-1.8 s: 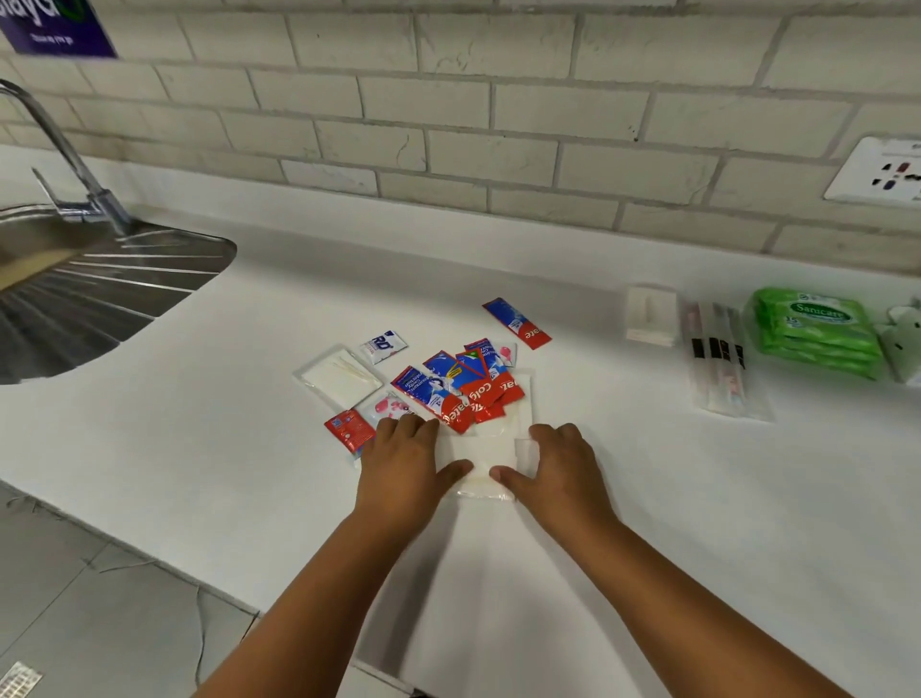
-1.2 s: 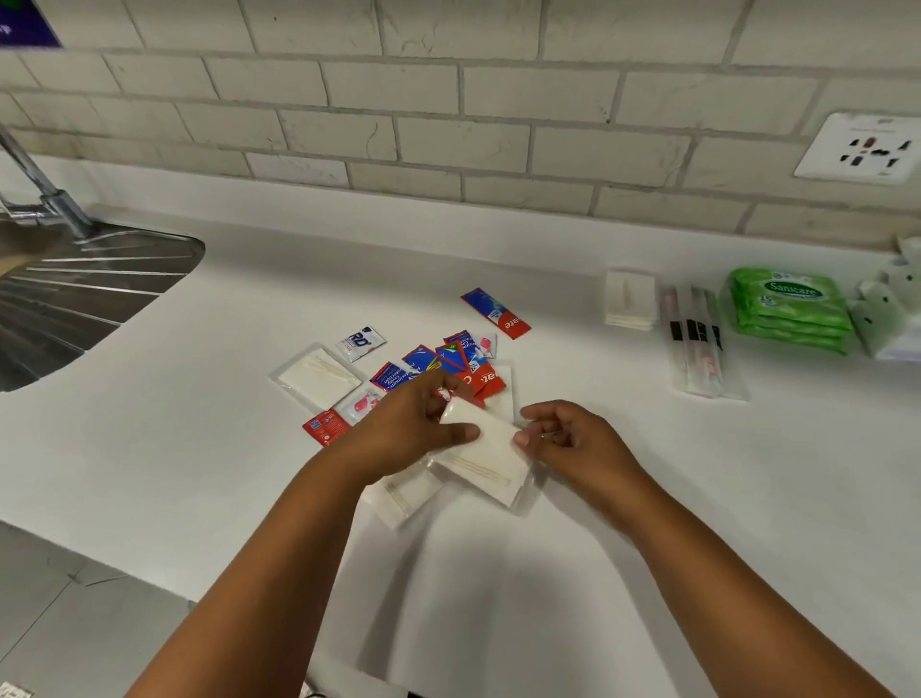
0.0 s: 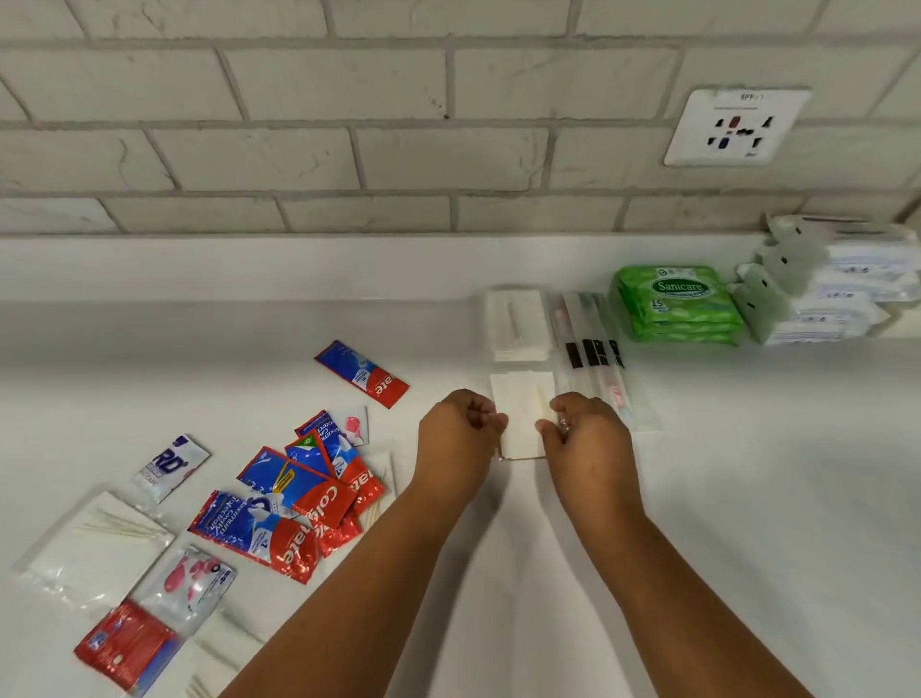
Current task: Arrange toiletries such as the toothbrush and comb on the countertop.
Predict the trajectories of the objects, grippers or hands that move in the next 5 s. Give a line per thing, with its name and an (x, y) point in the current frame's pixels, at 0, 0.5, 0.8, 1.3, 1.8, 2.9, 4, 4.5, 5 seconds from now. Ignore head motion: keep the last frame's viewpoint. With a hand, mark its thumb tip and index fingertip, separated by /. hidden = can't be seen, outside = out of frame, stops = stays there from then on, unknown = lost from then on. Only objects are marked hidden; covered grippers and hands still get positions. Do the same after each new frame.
clear packet of white tissue and swabs: (524, 413) (527, 399) (530, 395) (530, 395) (530, 395) hidden hidden hidden hidden
clear packet of white tissue and swabs: (377, 488) (377, 488) (377, 488) (377, 488) (383, 505) (531, 397) stops
clear packet of white tissue and swabs: (219, 656) (219, 656) (219, 656) (219, 656) (219, 656) (219, 656) (219, 656) outside (226, 675)
left hand: (499, 411)/(491, 411) (508, 398)/(491, 383) (454, 400)/(443, 385) (341, 505)/(339, 452) (342, 512)/(338, 457) (519, 411)/(505, 391) (281, 552)/(274, 534) outside/(107, 691) (208, 664)/(139, 628)
right hand: (547, 417)/(553, 397) (564, 447)/(554, 436) (510, 420)/(515, 409) (366, 522)/(414, 477) (384, 514)/(401, 509) (561, 408)/(569, 391) (357, 564)/(373, 529) outside/(272, 601) (262, 654)/(293, 610)

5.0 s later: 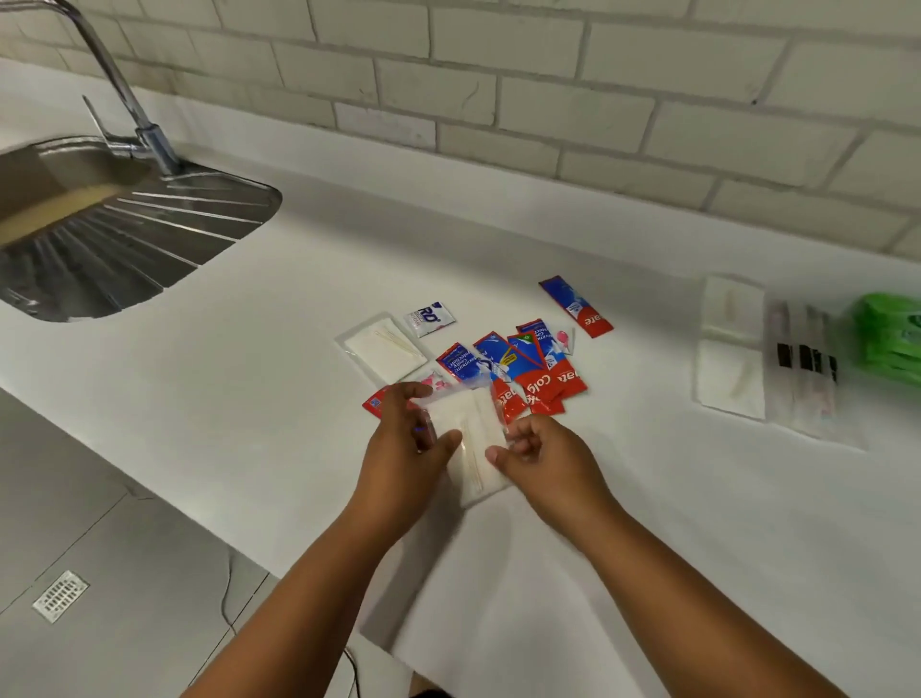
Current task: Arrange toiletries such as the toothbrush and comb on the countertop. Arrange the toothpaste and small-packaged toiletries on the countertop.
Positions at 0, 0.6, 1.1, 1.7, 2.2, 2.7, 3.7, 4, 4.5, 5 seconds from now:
clear packet of white tissue and swabs: (469, 442) (705, 386) (742, 372) (734, 372) (728, 371) (728, 371) (728, 371) hidden hidden hidden
clear packet of white tissue and swabs: (384, 348) (384, 348) (384, 348) (384, 348) (384, 348) (382, 345) (641, 337) (731, 369) stops
left hand: (460, 431)/(431, 388) (657, 381)/(656, 363) (704, 365)/(697, 355) (616, 317)/(606, 313) (388, 304)/(386, 303) (373, 353)/(354, 323) (624, 347)/(613, 341) (716, 368)/(694, 339) (722, 367)/(700, 347) (559, 296)/(565, 284)
right hand: (488, 445)/(507, 432) (718, 405)/(737, 401) (766, 382)/(778, 380) (687, 326)/(697, 318) (424, 318)/(442, 308) (382, 358)/(416, 334) (657, 355)/(665, 360) (756, 392)/(774, 386) (769, 388)/(772, 383) (615, 335)/(617, 315)

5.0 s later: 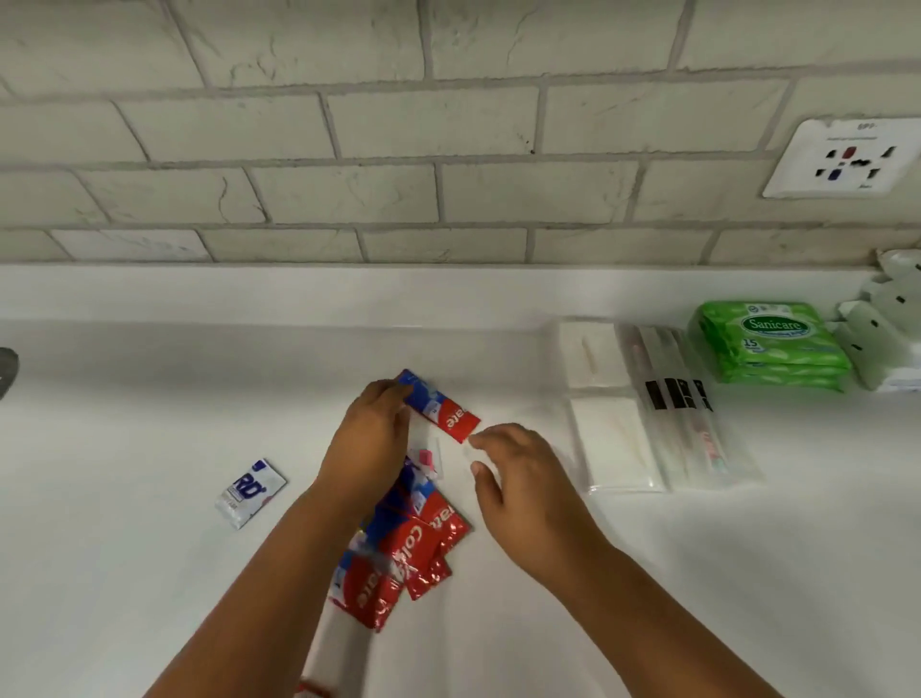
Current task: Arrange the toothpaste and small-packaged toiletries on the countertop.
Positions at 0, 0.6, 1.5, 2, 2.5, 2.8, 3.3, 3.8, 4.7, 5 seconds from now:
blue and red Colgate sachet: (437, 406) (469, 365) (483, 333) (474, 341) (474, 341) (474, 341) (474, 341) hidden hidden hidden
blue and red Colgate sachet: (433, 504) (433, 504) (433, 504) (411, 482) (419, 495) (432, 452) (476, 326) (482, 335) stops
Colgate sachet with yellow label: (401, 531) (401, 531) (401, 531) (401, 531) (401, 531) (401, 531) (401, 531) (401, 531) (401, 531) (377, 539)
left hand: (402, 407)/(408, 385) (437, 380)/(445, 354) (440, 340)/(450, 325) (388, 447)/(388, 430) (382, 451)/(373, 447) (381, 416)/(376, 416) (440, 322)/(433, 318) (446, 329)/(447, 324) (379, 450)/(380, 443) (355, 502)/(328, 458)
right hand: (471, 455)/(468, 422) (456, 391)/(479, 392) (478, 358)/(496, 350) (435, 497)/(455, 479) (438, 510)/(457, 514) (462, 457)/(479, 452) (518, 323)/(520, 323) (514, 338)/(520, 329) (414, 476)/(428, 469) (398, 548)/(428, 498)

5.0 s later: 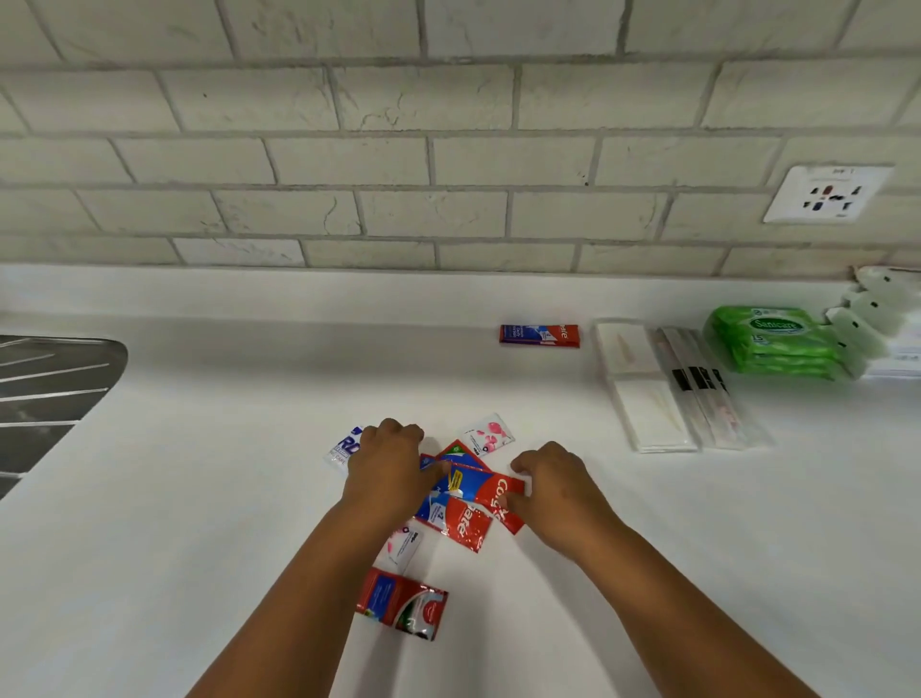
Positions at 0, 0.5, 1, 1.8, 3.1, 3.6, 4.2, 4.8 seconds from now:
Colgate sachet with yellow label: (473, 484) (479, 476) (524, 357) (538, 330) (539, 335) (539, 335) hidden hidden
Colgate sachet with green corner mark: (465, 459) (465, 459) (465, 459) (465, 459) (483, 483) (496, 434) (537, 329) (537, 330)
left hand: (451, 456)/(421, 425) (454, 452)/(428, 441) (495, 343)/(474, 337) (504, 327)/(500, 324) (477, 464)/(447, 432) (458, 397)/(450, 392) (493, 324)/(488, 322) (504, 324)/(500, 319)
right hand: (494, 488)/(510, 454) (503, 481)/(519, 477) (553, 357)/(565, 348) (574, 326)/(574, 322) (489, 497)/(504, 466) (528, 458)/(533, 458) (573, 329)/(583, 319) (563, 329)/(569, 324)

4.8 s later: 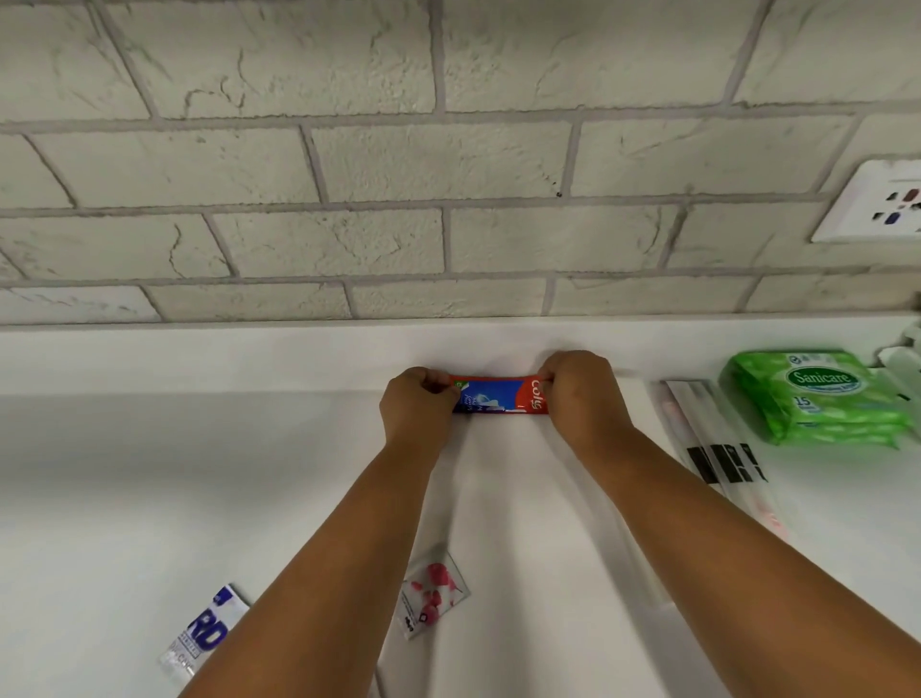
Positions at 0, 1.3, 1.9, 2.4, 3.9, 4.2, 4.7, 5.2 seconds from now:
blue and red Colgate sachet: outside outside outside (367, 669) (493, 389) (482, 389) (497, 405) (497, 405)
left hand: (454, 387)/(448, 381) (311, 618)/(315, 605) outside/(259, 674) (298, 624)/(285, 611) (446, 374)/(448, 373) (420, 394)/(411, 392) outside outside
right hand: (536, 389)/(543, 379) outside/(395, 651) outside outside/(420, 670) (517, 387)/(541, 376) (494, 388)/(509, 411) outside outside

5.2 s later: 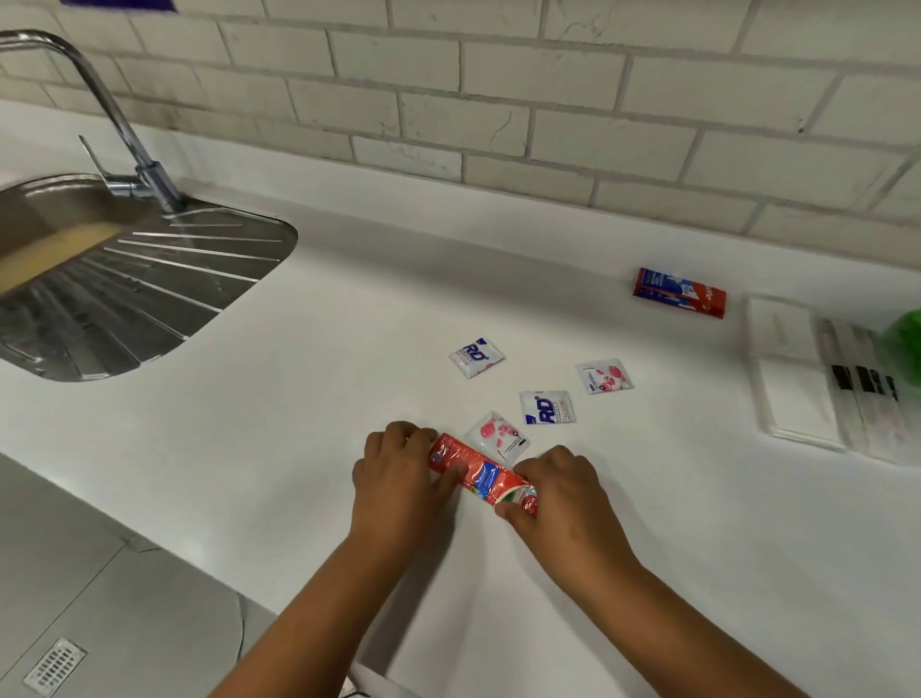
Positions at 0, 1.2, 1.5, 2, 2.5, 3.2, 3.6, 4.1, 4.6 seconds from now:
Colgate sachet with red back: (485, 475) (599, 368) (659, 311) (688, 276) (687, 282) (681, 280) (690, 282) stops
small white and pink sachet: (604, 377) (604, 377) (604, 377) (604, 377) (604, 377) (604, 377) (604, 377) (610, 390) (641, 340)
left hand: (466, 461)/(434, 425) (545, 366)/(540, 344) (605, 309)/(601, 293) (646, 270)/(645, 261) (655, 273)/(651, 260) (656, 285)/(656, 262) (597, 337)/(596, 335) (604, 379)/(589, 368) (633, 330)/(626, 318)
right hand: (490, 494)/(509, 454) (654, 373)/(661, 360) (696, 320)/(717, 307) (717, 285)/(728, 277) (709, 292)/(720, 282) (700, 299)/(703, 281) (632, 356)/(623, 339) (612, 385)/(617, 365) (650, 339)/(661, 340)

